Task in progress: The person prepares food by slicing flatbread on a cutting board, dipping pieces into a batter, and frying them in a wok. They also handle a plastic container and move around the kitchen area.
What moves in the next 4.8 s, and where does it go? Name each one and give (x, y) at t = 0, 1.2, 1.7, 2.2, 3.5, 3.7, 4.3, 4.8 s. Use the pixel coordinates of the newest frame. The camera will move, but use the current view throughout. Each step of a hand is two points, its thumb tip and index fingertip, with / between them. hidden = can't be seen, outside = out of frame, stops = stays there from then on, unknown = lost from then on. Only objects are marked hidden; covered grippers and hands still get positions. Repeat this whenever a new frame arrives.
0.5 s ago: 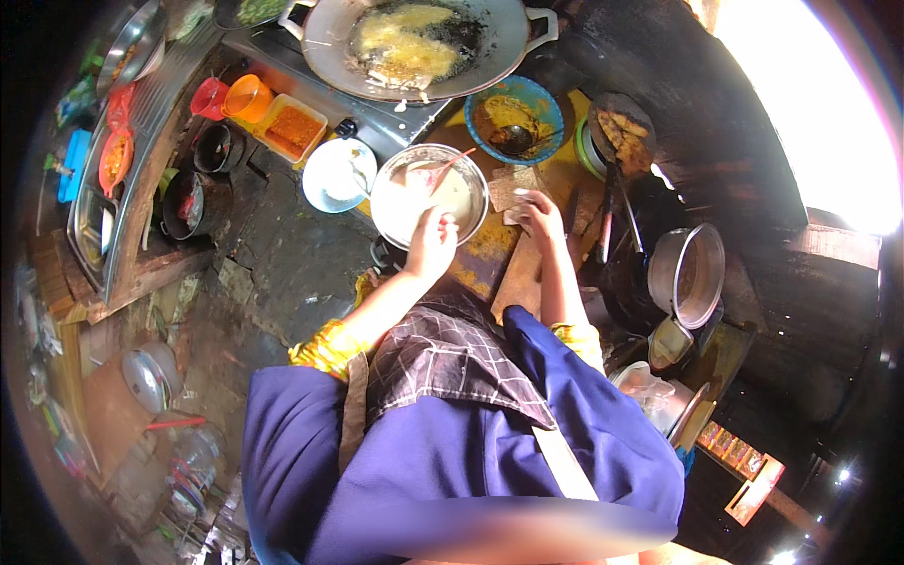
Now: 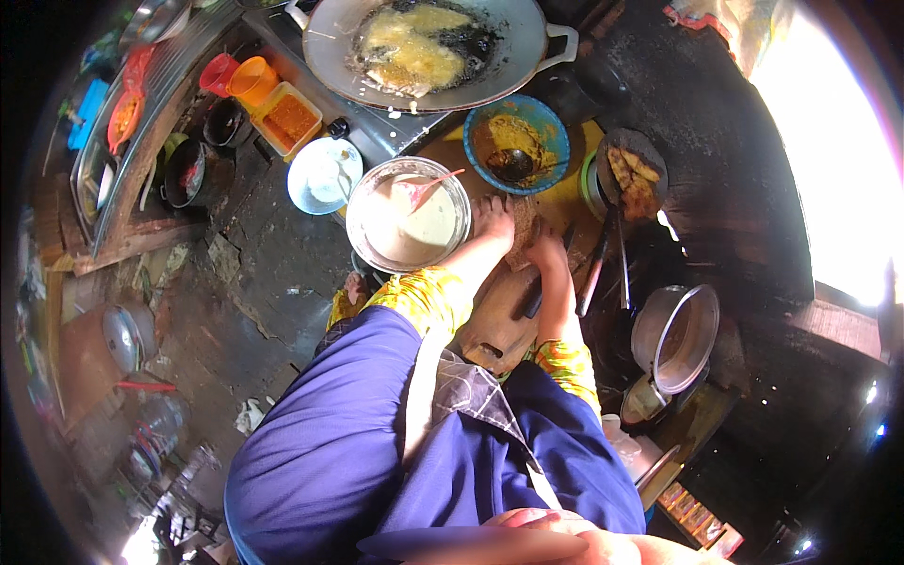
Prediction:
pale rectangular flatbread slice: (497, 215) (331, 245) (323, 248) (351, 235) (405, 231) (411, 233) (403, 234) (393, 225)
pale rectangular flatbread slice: (524, 226) (408, 224) (406, 226) (409, 221) hidden hidden hidden hidden
left hand: (504, 218)/(503, 194) (318, 255)/(323, 234) (312, 255)/(313, 233) (342, 248)/(340, 216) (374, 243)/(355, 218) (377, 240)/(369, 216) stops
right hand: (527, 247)/(541, 219) (418, 219)/(415, 197) (423, 226)/(415, 215) (426, 218)/(419, 195) (431, 220)/(431, 207) (417, 224)/(428, 212) (419, 233)/(405, 209) (409, 226)/(403, 211)

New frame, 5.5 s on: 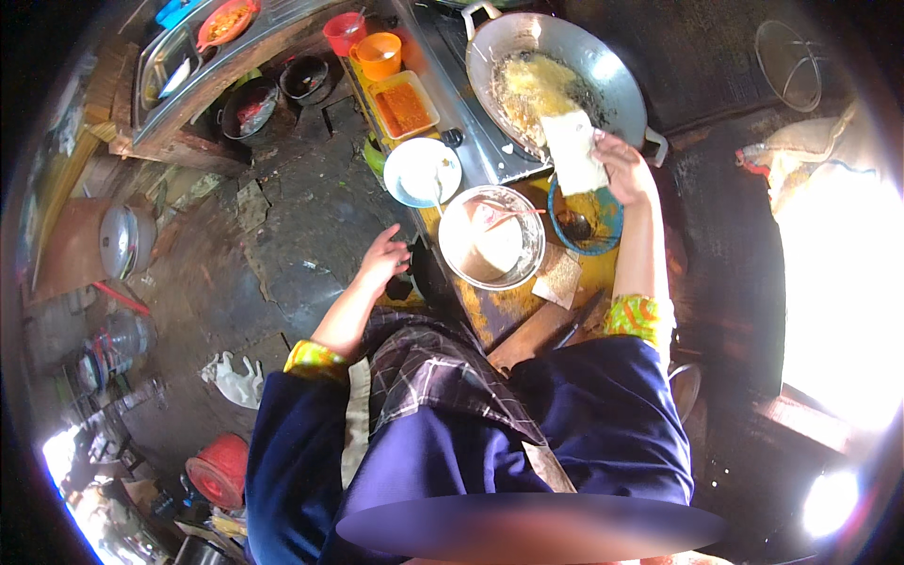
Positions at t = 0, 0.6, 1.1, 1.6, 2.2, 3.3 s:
pale rectangular flatbread slice: (573, 153) (566, 63) hidden hidden hidden hidden
left hand: (405, 251)/(396, 227) (263, 357)/(263, 354) (211, 299)/(210, 296) (209, 241)/(206, 241) outside (157, 11)/(151, 20)
right hand: (597, 152)/(589, 138) (591, 56)/(582, 40) (580, 53)/(590, 59) (546, 5)/(552, 4) (263, 18)/(264, 20) (215, 28)/(211, 29)

